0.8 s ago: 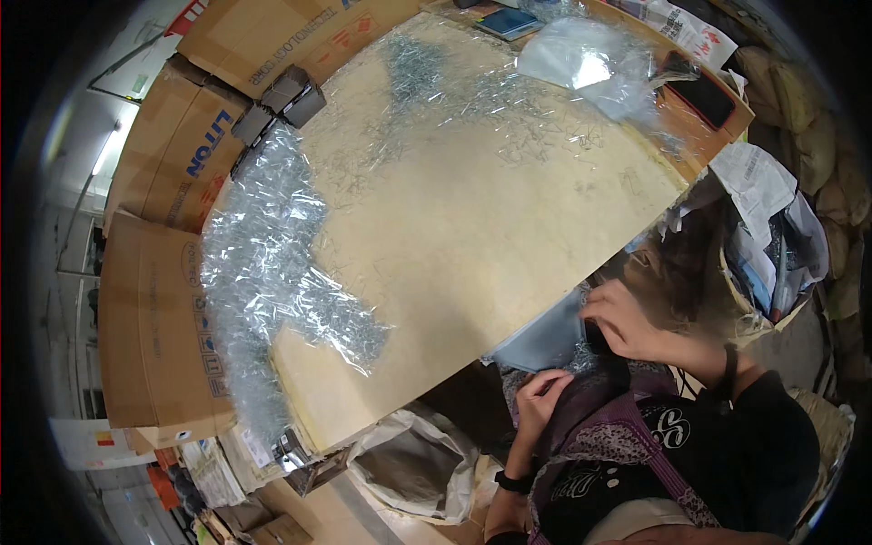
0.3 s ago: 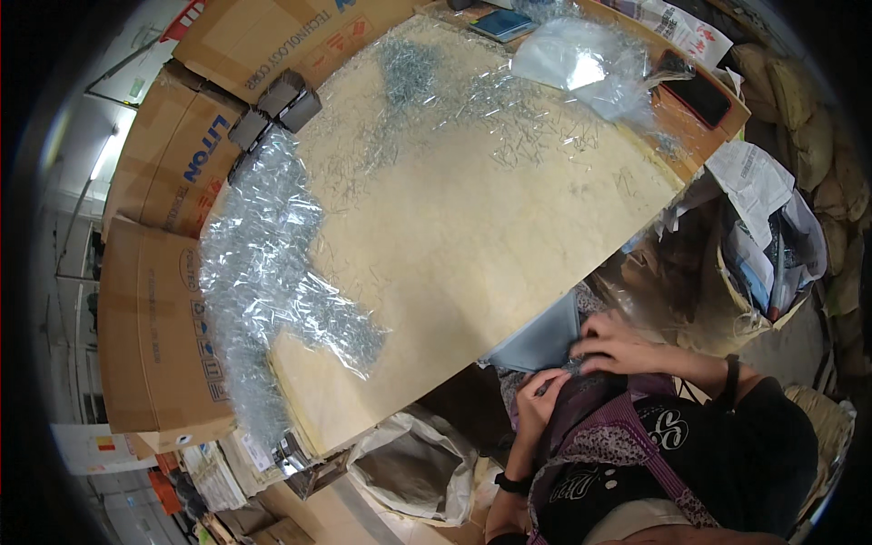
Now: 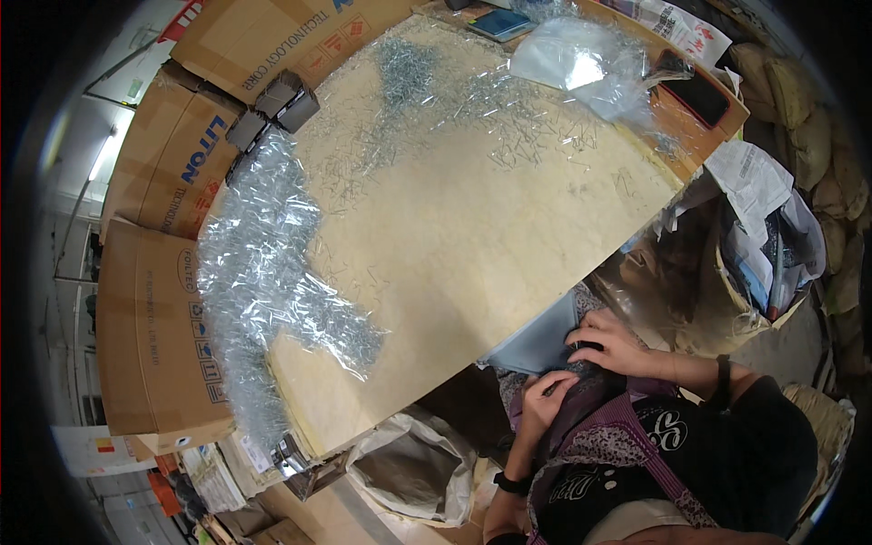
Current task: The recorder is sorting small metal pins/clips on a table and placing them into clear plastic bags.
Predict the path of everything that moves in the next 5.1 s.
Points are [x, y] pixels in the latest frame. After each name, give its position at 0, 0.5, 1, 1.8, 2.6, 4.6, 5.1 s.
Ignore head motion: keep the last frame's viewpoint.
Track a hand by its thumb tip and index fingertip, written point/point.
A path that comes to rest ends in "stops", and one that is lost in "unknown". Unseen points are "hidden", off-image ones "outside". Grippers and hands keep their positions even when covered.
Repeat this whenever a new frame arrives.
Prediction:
small clear bag filled with pins: [576, 371] [575, 373] [576, 379] [451, 321] [362, 347] hidden hidden
bunch of loose metal pins: [504, 110] [504, 110] [504, 110] [482, 114] [438, 140] [490, 174] [510, 181]
left hand: [566, 381]/[566, 376] [565, 378]/[565, 374] [570, 386]/[572, 382] [465, 327]/[446, 309] [374, 348]/[338, 349] [476, 219]/[460, 203] [483, 234]/[488, 214]
right hand: [575, 365]/[572, 348] [582, 370]/[576, 357] [586, 383]/[572, 377] [488, 183]/[474, 155] [407, 217]/[391, 166] [516, 199]/[500, 175] [617, 126]/[616, 118]

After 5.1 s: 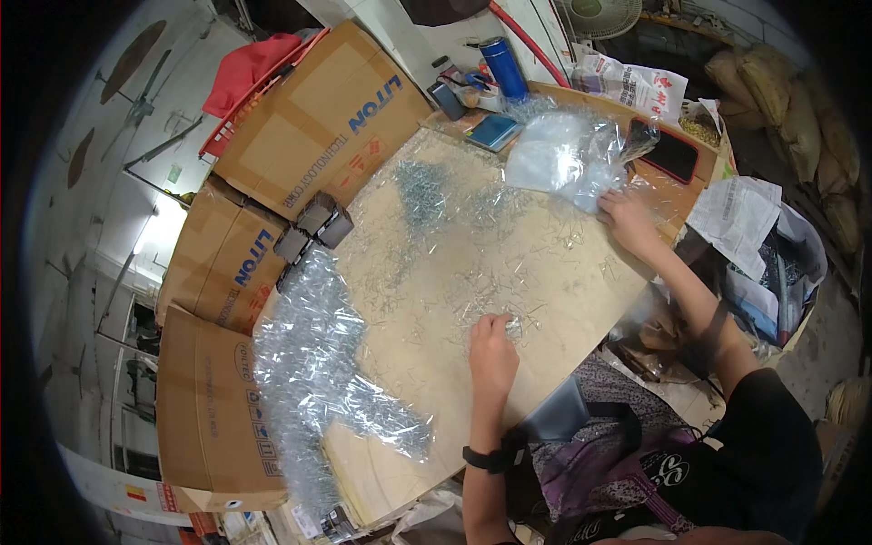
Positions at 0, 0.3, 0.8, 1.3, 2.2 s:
small empty clear plastic bag: hidden [603, 193] [565, 296] [541, 389] [592, 438]
bunch of loose metal pins: [499, 300] [483, 324] stops
left hand: [501, 332]/[503, 315] [482, 321]/[479, 317] [448, 346]/[438, 337] [526, 392]/[522, 387] [584, 452]/[580, 452]
right hand: [606, 209]/[604, 202] [606, 209]/[600, 202] [561, 271]/[553, 267] [545, 373]/[539, 367] [606, 442]/[611, 432]

